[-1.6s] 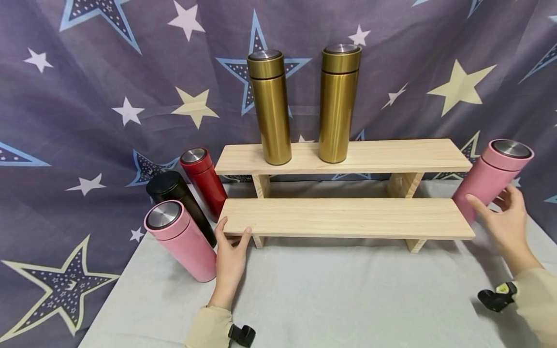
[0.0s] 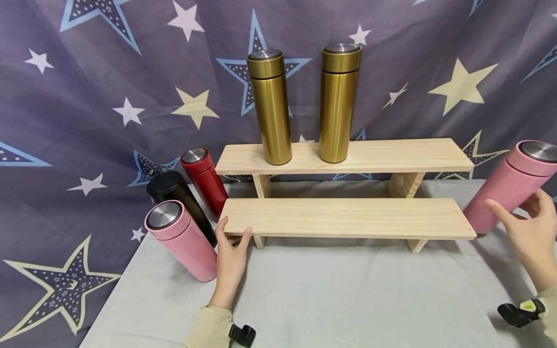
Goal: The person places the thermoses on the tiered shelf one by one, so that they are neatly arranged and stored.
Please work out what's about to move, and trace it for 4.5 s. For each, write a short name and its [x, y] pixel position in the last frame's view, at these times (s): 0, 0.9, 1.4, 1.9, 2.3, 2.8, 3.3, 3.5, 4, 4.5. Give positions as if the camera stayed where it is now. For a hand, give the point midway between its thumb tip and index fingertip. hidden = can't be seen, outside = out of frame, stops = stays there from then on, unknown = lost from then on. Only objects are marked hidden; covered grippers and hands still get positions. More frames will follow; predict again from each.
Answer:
pink thermos: [512, 186] [516, 184] [518, 183] [503, 169] [480, 162] [474, 147] [467, 130] [465, 116] [449, 106] [439, 102]

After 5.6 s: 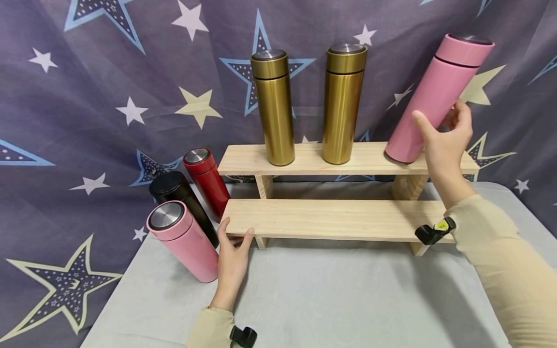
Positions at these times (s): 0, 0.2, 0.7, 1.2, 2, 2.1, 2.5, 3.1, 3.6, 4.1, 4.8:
pink thermos: [434, 98] [433, 98] [422, 100] stops
right hand: [424, 104] [422, 103] [410, 106] [410, 106] [426, 137] [428, 139] [433, 159] [447, 189] [463, 204] [459, 216] [451, 220]

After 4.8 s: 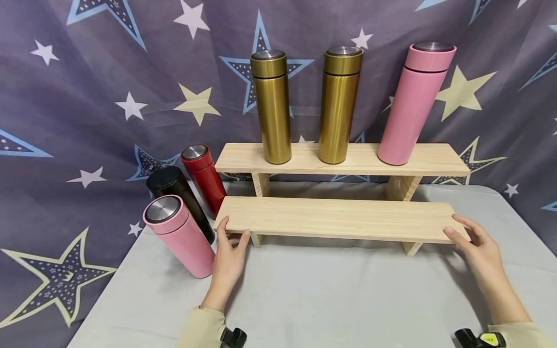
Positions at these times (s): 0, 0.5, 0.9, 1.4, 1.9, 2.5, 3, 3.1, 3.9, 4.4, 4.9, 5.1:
pink thermos: [181, 238] [181, 238] [181, 238] [181, 238] [181, 238] [181, 239] [181, 238] [180, 238] [179, 238] [176, 238] [195, 234] [206, 231]
left hand: [232, 222] [234, 236] [223, 254] [191, 265] [173, 258] [180, 245] [185, 240] [186, 238] [187, 240] [185, 240] [203, 237] [215, 235]

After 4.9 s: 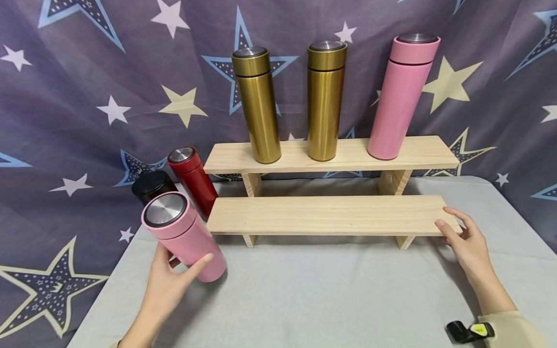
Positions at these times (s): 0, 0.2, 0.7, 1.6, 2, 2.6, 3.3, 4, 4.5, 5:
pink thermos: [184, 238] [196, 234] [238, 223] [303, 208] [334, 196] [370, 184] [407, 174] [415, 173] stops
left hand: [193, 241] [204, 239] [244, 229] [306, 216] [332, 207] [365, 195] [396, 182] [404, 178] stops

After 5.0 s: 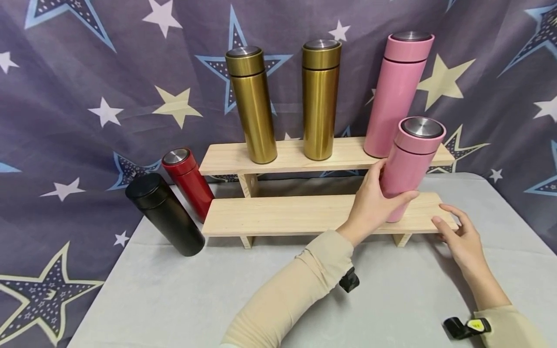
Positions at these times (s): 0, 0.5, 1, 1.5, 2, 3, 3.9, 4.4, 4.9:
left hand: [397, 175] [388, 177] [362, 194] [320, 202] [276, 220] [194, 233] [159, 235] [161, 227] [169, 223]

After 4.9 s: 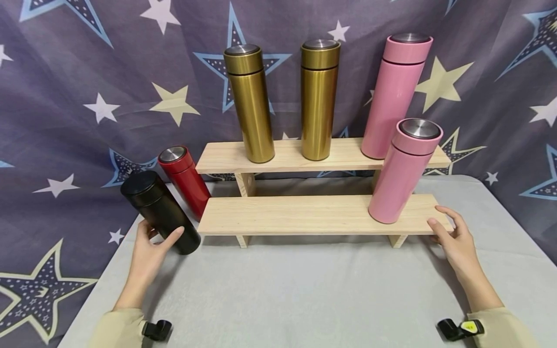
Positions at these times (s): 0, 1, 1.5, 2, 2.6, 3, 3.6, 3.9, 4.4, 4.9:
black thermos: [160, 212] [159, 213] [144, 218] [139, 217] [165, 212] [200, 205] [243, 203] [265, 203] [292, 204] [307, 195]
left hand: [164, 221] [168, 219] [157, 224] [155, 226] [182, 222] [211, 214] [251, 212] [269, 212] [296, 214] [310, 206]

